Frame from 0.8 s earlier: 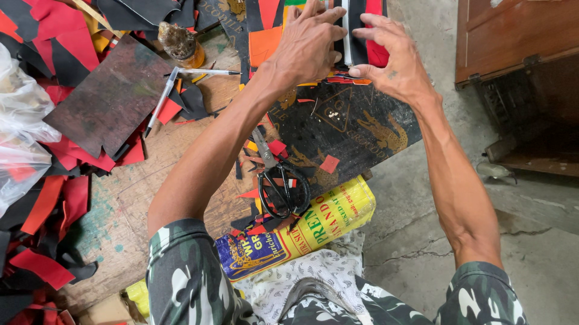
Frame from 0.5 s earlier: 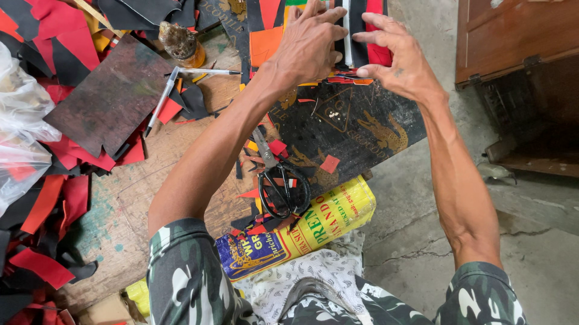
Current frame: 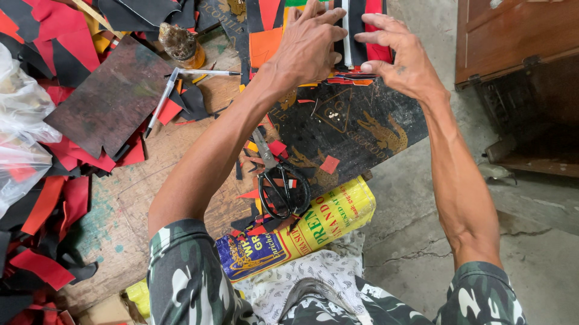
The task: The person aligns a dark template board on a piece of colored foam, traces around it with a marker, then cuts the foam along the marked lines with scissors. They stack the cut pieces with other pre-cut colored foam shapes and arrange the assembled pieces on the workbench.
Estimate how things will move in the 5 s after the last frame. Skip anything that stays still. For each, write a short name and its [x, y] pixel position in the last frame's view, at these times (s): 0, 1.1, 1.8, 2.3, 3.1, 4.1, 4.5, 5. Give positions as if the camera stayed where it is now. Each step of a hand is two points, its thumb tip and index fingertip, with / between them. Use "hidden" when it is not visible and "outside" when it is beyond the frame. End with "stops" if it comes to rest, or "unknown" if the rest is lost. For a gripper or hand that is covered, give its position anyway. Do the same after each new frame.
multicolored patchwork foam panel with red, black and white stripes: [322, 33] [321, 35] [321, 29] [336, 12] [336, 12] [336, 12] [336, 12] hidden
left hand: [330, 60]/[341, 35] [332, 58]/outside [318, 56]/[315, 36] [193, 161]/[208, 165] [55, 99]/[23, 85] outside/[49, 2] [94, 231]/[93, 230] [119, 219]/[117, 205]
right hand: [363, 72]/[358, 39] [336, 41]/[335, 2] [330, 47]/[333, 9] [373, 96]/[361, 96] [182, 190]/[171, 184] [180, 178]/[171, 172] [209, 161]/[205, 150] [196, 179]/[193, 154]

